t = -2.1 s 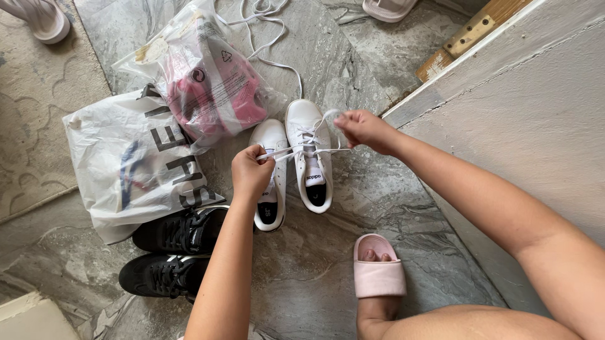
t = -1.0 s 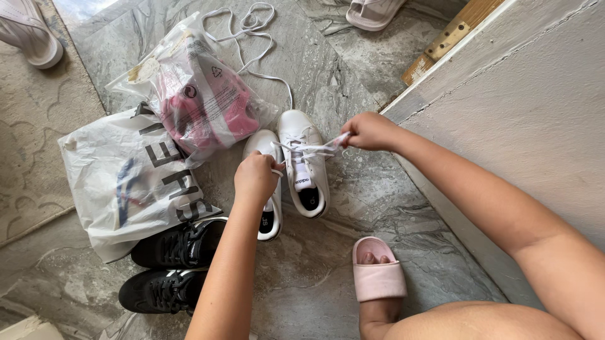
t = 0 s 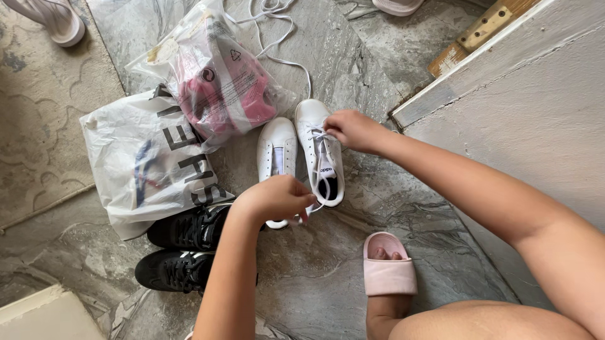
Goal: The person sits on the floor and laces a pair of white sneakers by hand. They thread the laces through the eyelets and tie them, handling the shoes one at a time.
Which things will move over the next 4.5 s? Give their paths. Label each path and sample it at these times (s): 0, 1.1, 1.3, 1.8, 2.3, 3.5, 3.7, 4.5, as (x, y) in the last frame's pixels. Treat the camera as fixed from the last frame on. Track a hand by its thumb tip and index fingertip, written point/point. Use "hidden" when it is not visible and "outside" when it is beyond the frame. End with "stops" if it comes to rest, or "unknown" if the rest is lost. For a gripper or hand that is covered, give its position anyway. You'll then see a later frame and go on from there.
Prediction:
white shoelace: (320, 140) (317, 144) (321, 138) (317, 139) (315, 131) (314, 135) (311, 138) (310, 127)
left hand: (308, 191)/(306, 198) (313, 134)/(306, 130) (315, 135)/(311, 128) (310, 140)/(306, 128) (300, 133)/(298, 132) (257, 129)/(249, 132) (224, 127)/(237, 137) (199, 122)/(215, 144)
right hand: (330, 138)/(332, 134) (324, 136)/(322, 128) (325, 128)/(327, 122) (323, 138)/(322, 125) (328, 122)/(331, 124) (364, 107)/(384, 113) (370, 104)/(379, 106) (406, 15)/(399, 33)

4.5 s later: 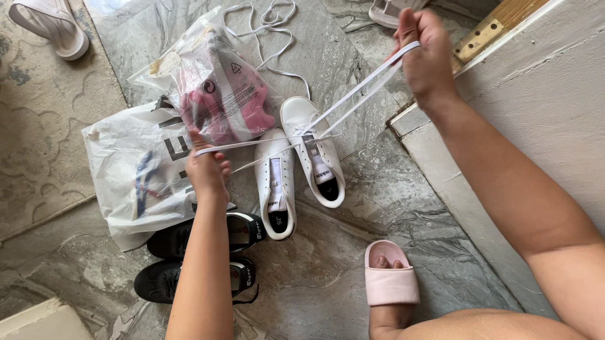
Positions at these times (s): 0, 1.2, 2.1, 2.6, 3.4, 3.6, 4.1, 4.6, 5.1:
white sneaker: (314, 152) (320, 150) (324, 160) (325, 174) (321, 156) (318, 156) (316, 151) stops
white shoelace: (307, 135) (309, 129) (317, 137) (319, 150) (313, 133) (313, 131) (311, 130) (308, 131) (304, 130)
left hand: (198, 130)/(214, 152) (304, 129)/(299, 128) (309, 136)/(304, 137) (317, 150)/(305, 153) (306, 139)/(300, 134) (298, 136)/(292, 132) (280, 125)/(290, 132) (269, 130)/(262, 133) (282, 139)/(273, 144)
right hand: (399, 27)/(394, 44) (314, 126)/(319, 124) (322, 132)/(323, 138) (327, 147)/(328, 139) (323, 112)/(325, 118) (323, 123)/(327, 115) (332, 102)/(331, 110) (337, 113)/(351, 119) (337, 103)/(353, 110)

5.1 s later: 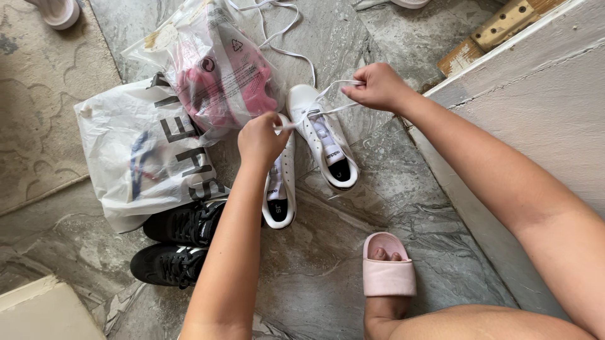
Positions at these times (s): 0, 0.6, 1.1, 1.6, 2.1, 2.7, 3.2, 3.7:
left hand: (288, 124)/(277, 128) (286, 124)/(287, 118) (299, 125)/(300, 120) (299, 126)/(299, 120) (225, 140)/(217, 134) (275, 131)/(276, 130) (334, 136)/(311, 120) (342, 142)/(320, 117)
right hand: (348, 86)/(365, 95) (336, 111)/(336, 105) (341, 100)/(340, 105) (356, 86)/(358, 91) (380, 85)/(378, 88) (345, 104)/(342, 109) (353, 86)/(354, 93) (326, 99)/(318, 96)

